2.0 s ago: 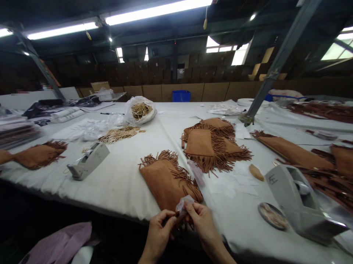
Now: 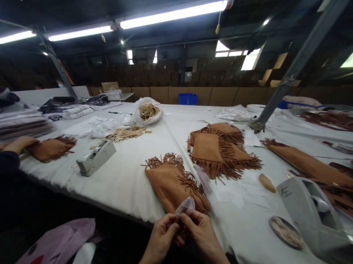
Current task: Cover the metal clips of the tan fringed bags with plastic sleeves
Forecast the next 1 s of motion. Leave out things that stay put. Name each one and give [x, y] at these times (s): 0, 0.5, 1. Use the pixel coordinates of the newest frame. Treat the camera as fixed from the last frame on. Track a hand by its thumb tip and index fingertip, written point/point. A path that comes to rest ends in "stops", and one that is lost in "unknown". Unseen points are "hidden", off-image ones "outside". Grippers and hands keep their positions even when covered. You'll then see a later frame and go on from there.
small translucent sleeve: [185, 208] [181, 215] [183, 216]
right hand: [180, 213]/[180, 221] [179, 227]/[178, 231] [187, 206]/[185, 212]

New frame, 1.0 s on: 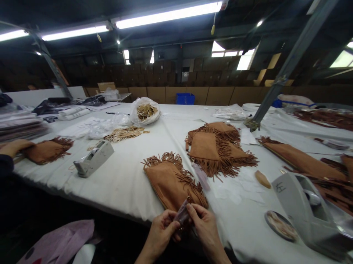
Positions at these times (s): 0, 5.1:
right hand: [187, 203]/[184, 209] [255, 138]/[257, 141]

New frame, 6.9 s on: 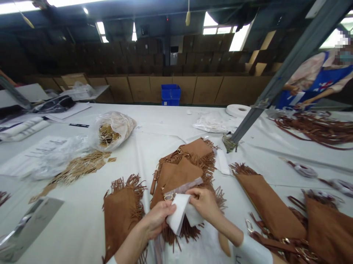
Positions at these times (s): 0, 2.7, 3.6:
stack of white sleeves: [179, 213] [165, 214] [167, 226]
yellow-handled scissors: hidden [237, 204] outside
left hand: [179, 205]/[183, 209] [164, 211]/[163, 215] [163, 222]/[163, 218]
right hand: [190, 197]/[185, 197] [231, 202]/[235, 210] outside

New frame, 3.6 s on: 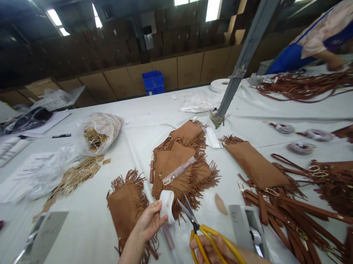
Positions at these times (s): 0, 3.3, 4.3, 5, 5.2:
stack of white sleeves: [167, 205] [178, 248] [205, 208] [199, 207] [199, 207]
yellow-handled scissors: [197, 229] hidden [220, 177] stops
left hand: [162, 203]/[162, 199] [178, 246]/[169, 262] [204, 211]/[203, 220] [162, 230]/[166, 233] [121, 256]/[119, 250]

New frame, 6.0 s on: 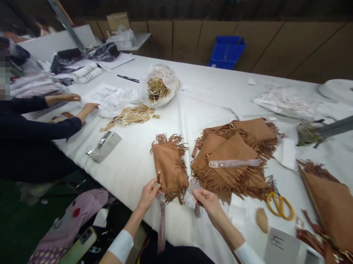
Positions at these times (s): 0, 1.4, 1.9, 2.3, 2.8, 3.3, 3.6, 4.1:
tan fringed bag: [169, 167] [169, 154] [168, 153] [169, 154] [168, 153] [170, 159] stops
small translucent sleeve: [192, 194] [170, 164] [171, 164] [170, 167] [169, 167] [165, 184] [164, 186] [165, 189]
left hand: [160, 184]/[161, 182] [169, 167]/[172, 167] [171, 168]/[173, 168] [171, 173]/[172, 171] [170, 172]/[171, 170] [157, 179]/[162, 192] [164, 187]/[164, 189] [164, 187]/[164, 187]
right hand: [193, 191]/[193, 197] [170, 162]/[170, 167] [171, 162]/[172, 168] [169, 165]/[170, 166] [170, 160]/[171, 163] [160, 190]/[157, 190] [163, 196]/[159, 193] [168, 188]/[167, 197]

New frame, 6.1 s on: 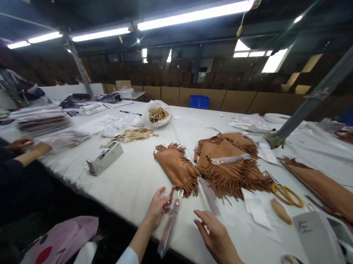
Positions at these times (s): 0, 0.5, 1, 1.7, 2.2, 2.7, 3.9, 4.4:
tan fringed bag: [176, 167] [175, 164] [174, 161] hidden hidden [175, 172] [178, 175] hidden
small translucent sleeve: hidden [172, 196] [192, 175] [193, 188] [193, 199] [201, 190] [197, 188] hidden
left hand: [171, 195]/[165, 188] [169, 182]/[169, 179] [178, 179]/[181, 180] unknown
right hand: [199, 220]/[193, 211] [177, 191]/[171, 190] [187, 177]/[186, 183] unknown

